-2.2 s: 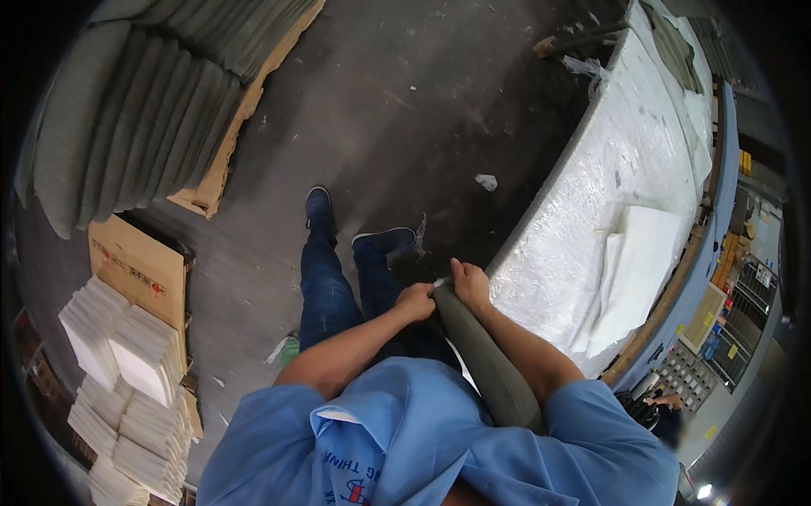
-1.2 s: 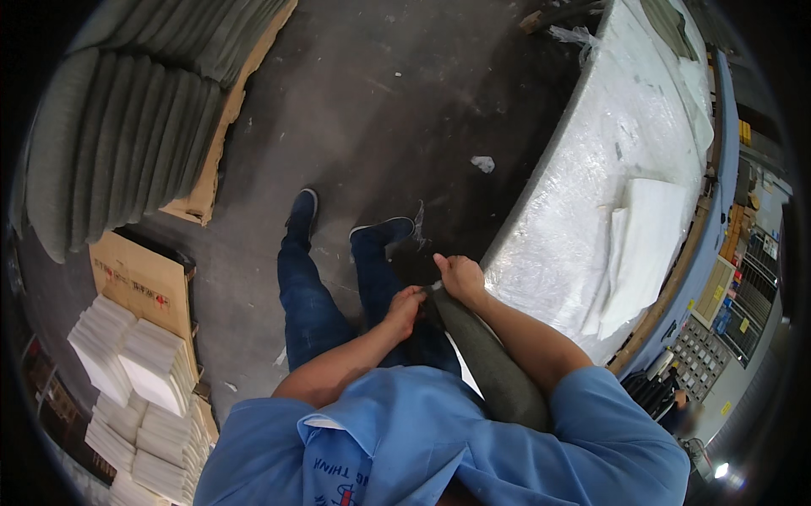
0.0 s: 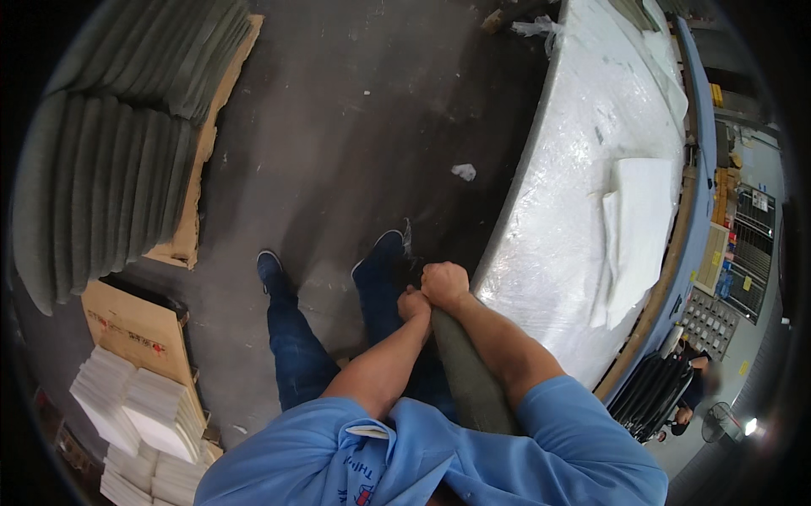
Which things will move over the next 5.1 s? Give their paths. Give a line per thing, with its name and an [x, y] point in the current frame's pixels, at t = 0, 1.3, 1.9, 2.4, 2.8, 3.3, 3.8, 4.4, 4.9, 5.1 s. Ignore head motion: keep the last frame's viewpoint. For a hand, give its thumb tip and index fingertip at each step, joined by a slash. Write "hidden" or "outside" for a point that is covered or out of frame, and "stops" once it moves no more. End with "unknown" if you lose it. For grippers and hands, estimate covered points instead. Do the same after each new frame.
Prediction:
olive green fabric-covered cushion: [468, 373] [470, 379] [473, 381] [495, 391] [502, 402] [514, 432] [527, 413] [512, 377] [500, 370] [486, 369]
left hand: [411, 280]/[417, 292] [445, 316]/[443, 321] [456, 314]/[456, 317] [440, 297]/[441, 306] [427, 301]/[415, 307] [248, 228]/[252, 225] [358, 310]/[356, 299] [424, 311]/[440, 289] [431, 326]/[444, 312] [425, 323]/[435, 310]
right hand: [426, 274]/[430, 277] [426, 271]/[429, 274] [411, 276]/[422, 279] [565, 319]/[566, 319] [561, 452]/[559, 456] [546, 472]/[573, 465] [549, 463]/[573, 440] [568, 453]/[575, 414] [434, 293]/[439, 284] [435, 285]/[446, 285]

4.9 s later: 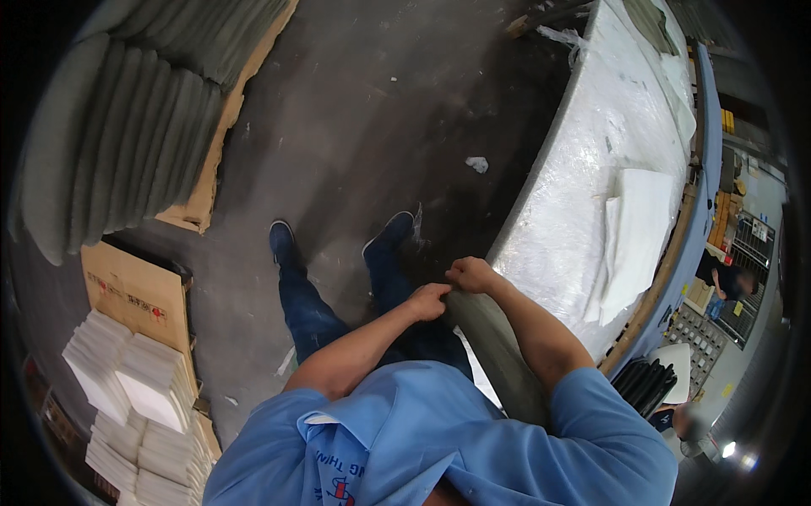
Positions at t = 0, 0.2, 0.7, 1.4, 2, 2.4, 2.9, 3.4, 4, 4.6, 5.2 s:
olive green fabric-covered cushion: [501, 350] [488, 348] [491, 362] [478, 357] [472, 370] [477, 373] [537, 389] [535, 399] [554, 391] [518, 365] [515, 376]
left hand: [440, 303]/[453, 292] [435, 301]/[444, 290] [436, 305]/[441, 301] [434, 288]/[441, 287] [444, 292]/[443, 284] [449, 280]/[441, 281] [500, 360]/[497, 337] [485, 399]/[524, 367] [522, 395]/[547, 361] [512, 332]/[514, 337] [526, 353]/[523, 333]
right hand: [447, 273]/[451, 265] [448, 265]/[457, 267] [450, 274]/[456, 277] [440, 268]/[447, 271] [435, 257]/[445, 263] [566, 342]/[562, 338] [596, 403]/[580, 408] [601, 400]/[590, 397] [603, 398]/[594, 380] [554, 374]/[549, 364] [533, 402]/[531, 391]

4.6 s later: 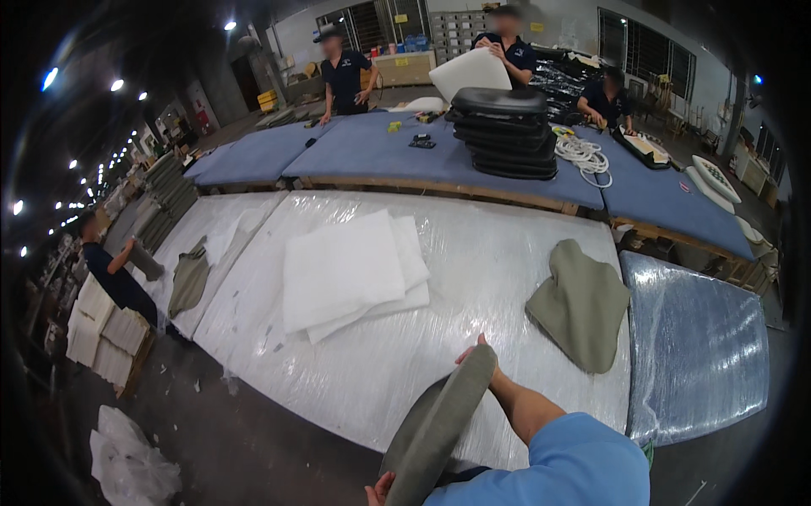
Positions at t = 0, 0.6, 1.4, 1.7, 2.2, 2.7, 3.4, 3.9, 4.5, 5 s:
olive green fabric-covered cushion: [437, 424] [434, 438] [459, 458] [451, 463] [444, 462] [446, 408] [471, 349] [462, 440] [476, 444] [482, 458]
left hand: [363, 476]/[384, 460] [362, 478]/[371, 462] [396, 469]/[388, 466] [386, 463]/[381, 459] [366, 496]/[385, 488] [406, 476]/[397, 453] [370, 393]/[369, 387] [393, 409]/[390, 415] [409, 428]/[409, 443] [413, 427]/[409, 432]
right hand: [480, 332]/[464, 352] [511, 353]/[495, 365] [448, 443]/[450, 425] [442, 439]/[443, 422] [472, 501]/[437, 479] [491, 419]/[492, 380] [563, 353]/[557, 339] [525, 442]/[526, 427] [535, 444]/[531, 438] [542, 445]/[536, 442]

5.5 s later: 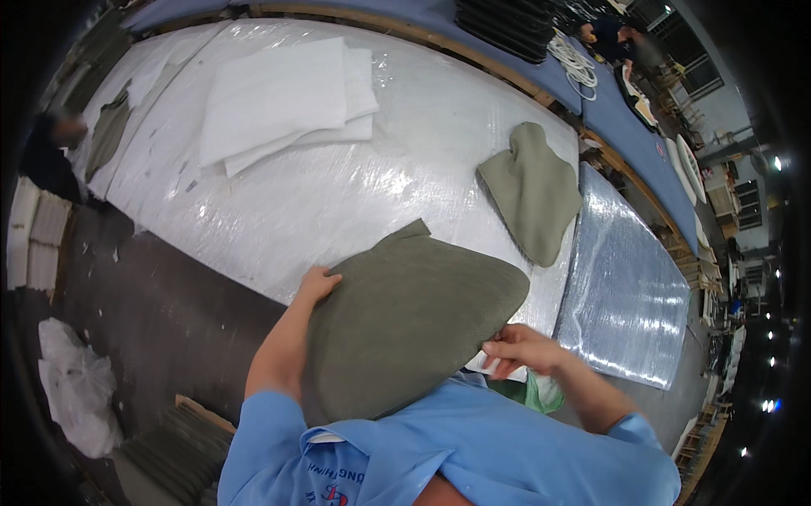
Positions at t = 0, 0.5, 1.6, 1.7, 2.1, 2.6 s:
olive green fabric-covered cushion: [408, 323] [402, 329] [392, 314] [390, 314] stops
left hand: [342, 272]/[327, 269] [355, 266]/[347, 261] [338, 269]/[326, 273] [336, 268]/[324, 273] [329, 265]/[320, 276] [343, 317]/[345, 305]
right hand: [488, 346]/[486, 348] [365, 248]/[361, 240] [402, 235]/[407, 232] [401, 233]/[406, 231] [399, 226]/[404, 228] [388, 296]/[377, 283]

